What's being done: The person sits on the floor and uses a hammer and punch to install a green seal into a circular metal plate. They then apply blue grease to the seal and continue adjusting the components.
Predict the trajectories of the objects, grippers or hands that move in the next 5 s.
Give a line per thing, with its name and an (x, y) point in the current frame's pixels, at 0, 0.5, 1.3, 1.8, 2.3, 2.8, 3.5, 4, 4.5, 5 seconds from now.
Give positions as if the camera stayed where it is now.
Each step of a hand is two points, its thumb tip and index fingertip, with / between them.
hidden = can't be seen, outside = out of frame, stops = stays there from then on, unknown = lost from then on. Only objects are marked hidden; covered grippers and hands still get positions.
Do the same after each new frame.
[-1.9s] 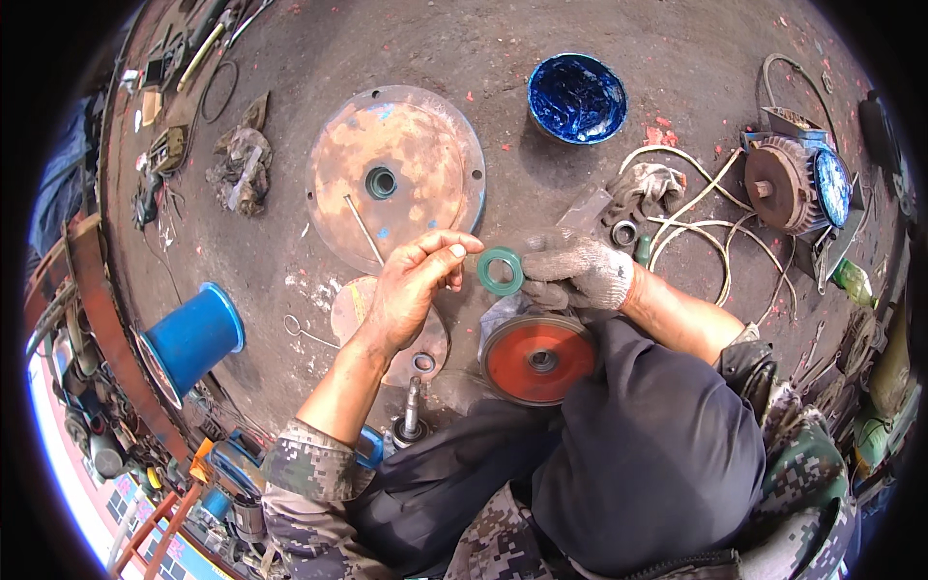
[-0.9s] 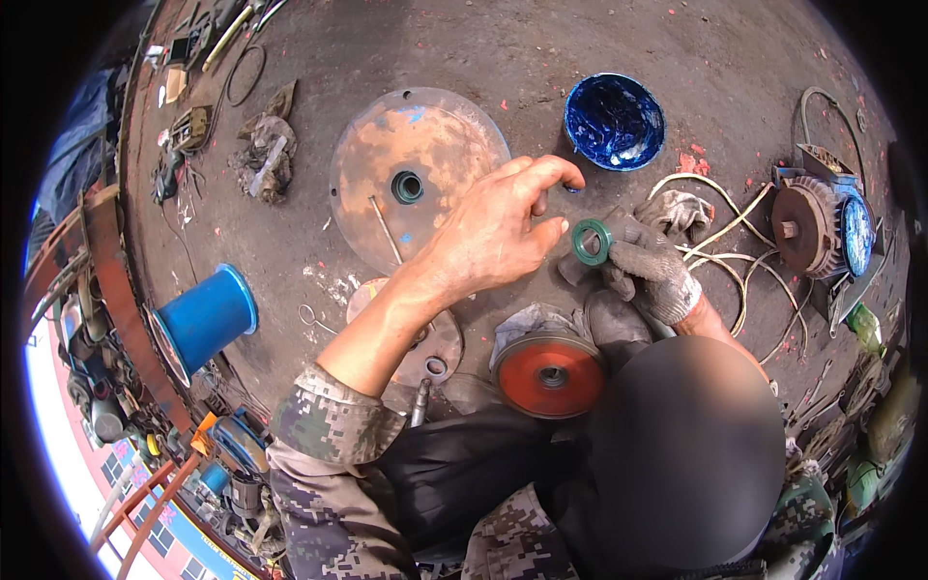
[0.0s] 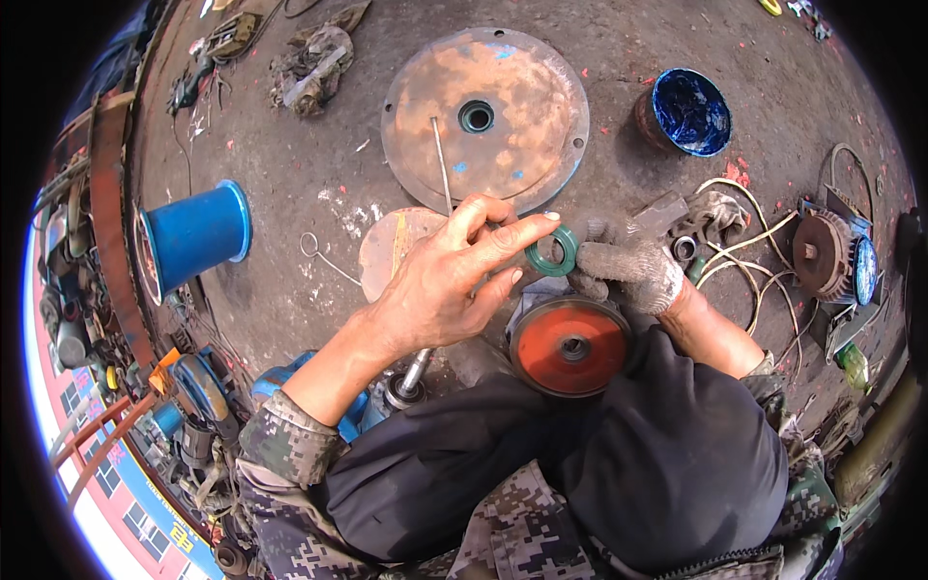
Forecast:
green ring seal: (551, 249) (551, 242) (554, 236) (574, 204) (569, 192) (563, 192) (560, 195) (549, 209) (549, 225) (550, 229)
left hand: (510, 279)/(552, 225) (498, 261)/(534, 218) (511, 285)/(528, 218) (540, 323)/(540, 211) (553, 333)/(535, 206) (517, 288)/(564, 221) (483, 260)/(547, 231) (484, 267)/(545, 224) (514, 290)/(540, 200) (518, 294)/(545, 210)
right hand: (575, 252)/(560, 262) (576, 248)/(554, 253) (587, 243)/(551, 246) (607, 209)/(568, 207) (605, 197)/(590, 227) (597, 193)/(581, 212) (594, 197)/(587, 216) (568, 223)/(551, 227) (560, 244)/(547, 244) (566, 237)/(547, 238)

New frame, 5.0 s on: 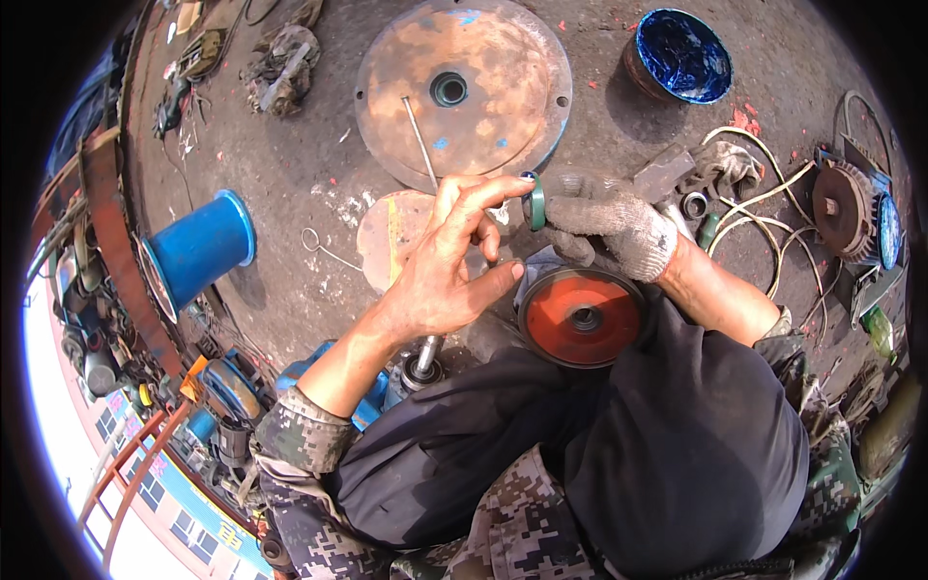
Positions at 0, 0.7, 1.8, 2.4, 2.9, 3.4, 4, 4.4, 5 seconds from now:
green ring seal: (534, 202) (530, 209) (535, 194) (561, 186) (546, 188) (568, 233) (561, 237) (551, 215) (558, 196)
left hand: (510, 272)/(525, 181) (504, 267)/(523, 185) (479, 254)/(541, 223) (485, 263)/(524, 211) (484, 241)/(557, 219) (503, 272)/(516, 198) (505, 279)/(530, 202) (503, 272)/(522, 187) (504, 276)/(532, 200)
right hand: (551, 208)/(532, 210) (553, 216)/(532, 211) (557, 193)/(557, 207) (586, 166)/(577, 190) (581, 173)/(559, 190) (580, 248)/(557, 232) (575, 234)/(544, 221) (584, 203)/(533, 205) (564, 226)/(539, 216)

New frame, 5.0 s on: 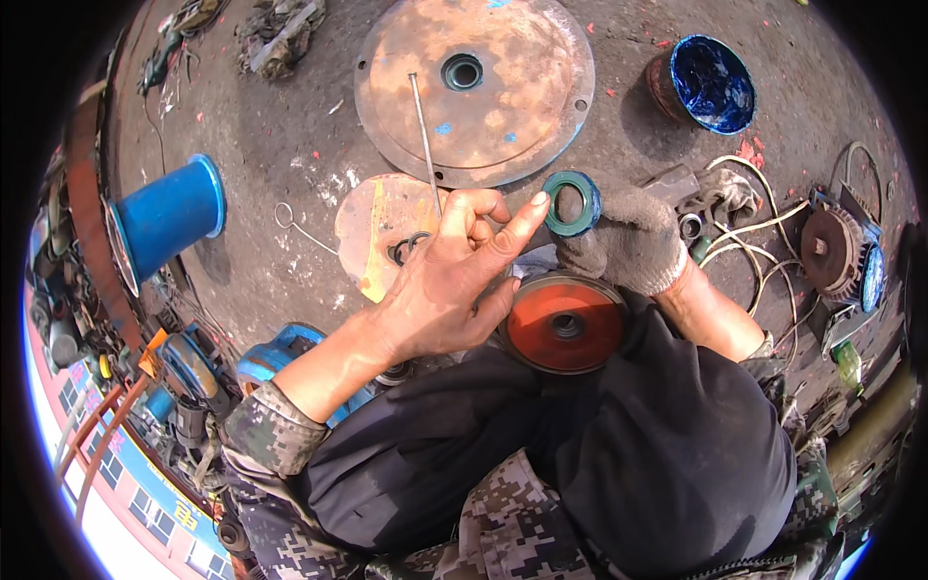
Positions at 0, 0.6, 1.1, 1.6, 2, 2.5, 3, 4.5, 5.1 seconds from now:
green ring seal: (570, 203) (565, 181) (553, 190) (555, 200) (552, 208) (555, 198) (561, 195) (564, 189) (545, 176)
left hand: (502, 279)/(548, 206) (530, 316)/(559, 214) (520, 286)/(560, 200) (513, 272)/(541, 185) (516, 269)/(544, 177) (509, 273)/(561, 207) (487, 267)/(541, 225) (414, 101)/(452, 82) (507, 218)/(532, 134)
right hand: (572, 235)/(546, 221) (597, 187)/(564, 190) (573, 195)/(545, 193) (582, 196)/(546, 196) (582, 205)/(544, 198) (590, 201)/(555, 200) (588, 208)/(554, 207) (590, 186)/(555, 191) (582, 186)/(544, 184)

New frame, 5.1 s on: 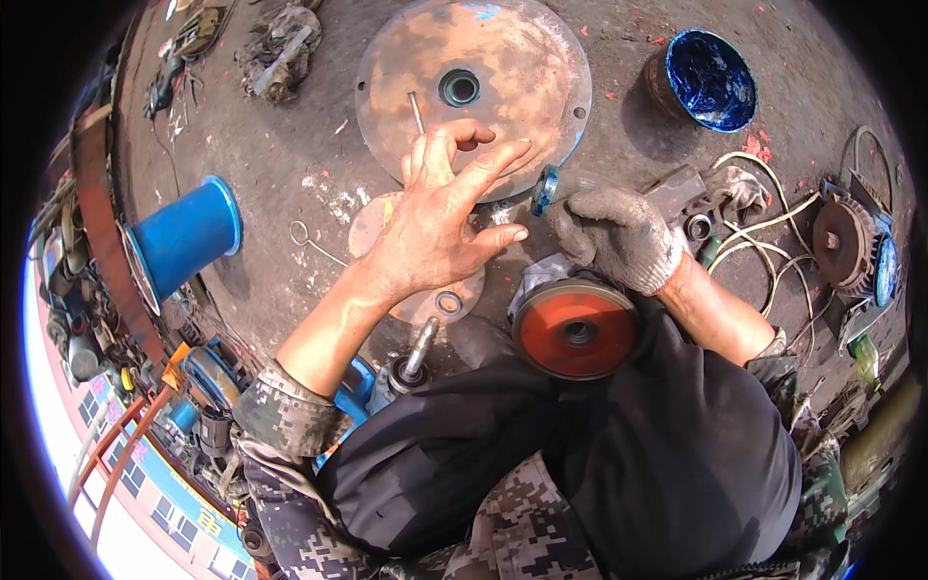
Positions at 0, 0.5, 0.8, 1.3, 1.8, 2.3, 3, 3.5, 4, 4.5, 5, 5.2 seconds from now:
green ring seal: (545, 190) (496, 137) (480, 117) (456, 85) (459, 87) (458, 89) (458, 90) (469, 88) (467, 88) (466, 93) (467, 89) (462, 85)
left hand: (511, 234)/(527, 150) (494, 156)/(488, 128) (465, 133)/(459, 106) (437, 94)/(422, 83) (453, 109)/(445, 91) (456, 111)/(457, 100) (439, 105)/(420, 99) (455, 100)/(436, 98) (458, 99)/(438, 97) (458, 101)/(439, 101) (462, 90)/(438, 85) (439, 96)/(421, 80)
right hand: (581, 198)/(545, 197) (537, 165)/(496, 146) (512, 150)/(476, 128) (465, 107)/(455, 119) (499, 150)/(472, 150) (508, 217)/(490, 219) (514, 118)/(524, 106) (480, 75)/(499, 68) (476, 81)/(499, 73) (483, 86)/(496, 74) (481, 75)/(496, 69) (593, 128)/(614, 130)

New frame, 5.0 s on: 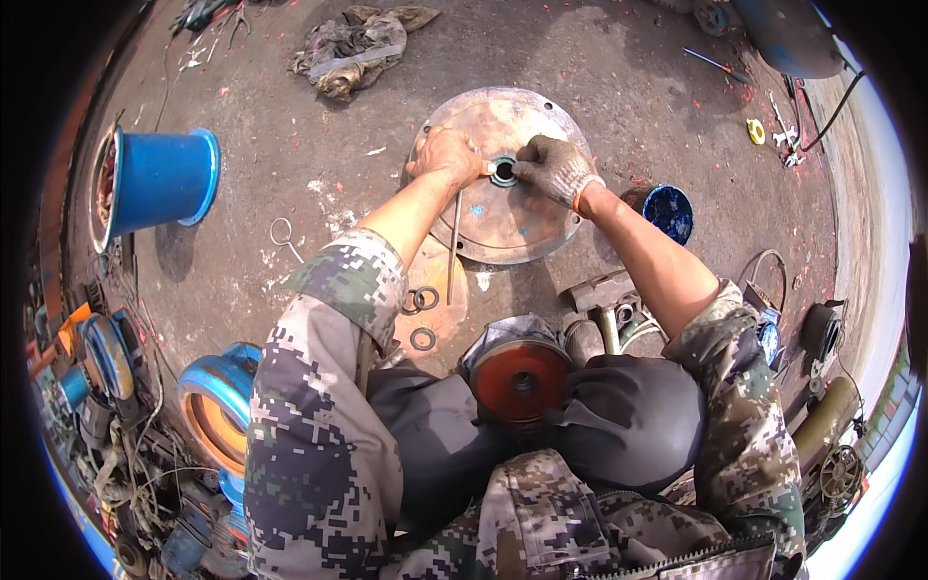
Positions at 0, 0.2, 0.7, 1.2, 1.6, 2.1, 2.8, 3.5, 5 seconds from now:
steel sledge hammer: (603, 296) (603, 296) (605, 294) (621, 292) (588, 282) (602, 235) (536, 138) (538, 159) (512, 160)
left hand: (492, 167)/(473, 155) (478, 166)/(463, 145) (459, 164)/(447, 151) (546, 208)/(537, 211) (567, 197)/(566, 218) (526, 139)/(533, 150) (493, 178)/(488, 171) (495, 177)/(484, 167) (481, 179)/(478, 165)
right hand: (521, 167)/(529, 165) (584, 233)/(593, 237) (599, 314)/(618, 303) (614, 332)/(606, 313) (591, 326)/(593, 308) (591, 272)/(598, 256) (548, 172)/(554, 145) (549, 190)/(558, 160) (536, 184)/(533, 168)

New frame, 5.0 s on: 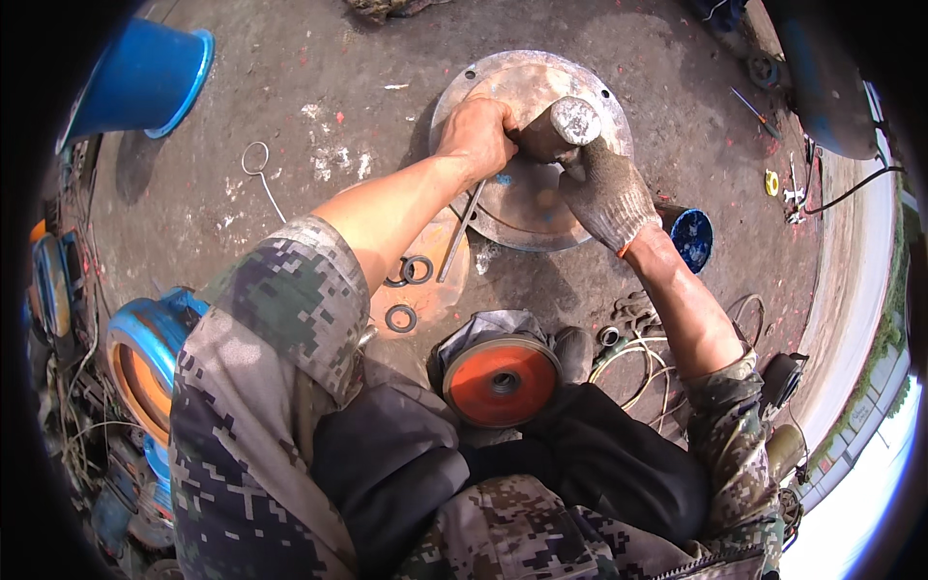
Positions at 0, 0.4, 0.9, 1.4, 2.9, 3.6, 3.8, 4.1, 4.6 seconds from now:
steel sledge hammer: (560, 133) (565, 121) (602, 128) (591, 143) (567, 120) (563, 121) (565, 115) (561, 121) (573, 136)
left hand: (507, 148)/(507, 132) (503, 145)/(505, 131) (519, 145)/(512, 134) (511, 137)/(505, 130) (496, 141)/(501, 133) (510, 134)/(497, 130) (506, 134)/(490, 129) (511, 133)/(494, 125) (493, 136)/(482, 126)
right hand: (572, 168)/(571, 151) (580, 157)/(580, 135) (592, 164)/(605, 146) (591, 179)/(594, 169) (578, 155)/(580, 132) (567, 156)/(573, 134) (570, 159)/(571, 136) (570, 162)/(568, 138) (577, 170)/(578, 148)

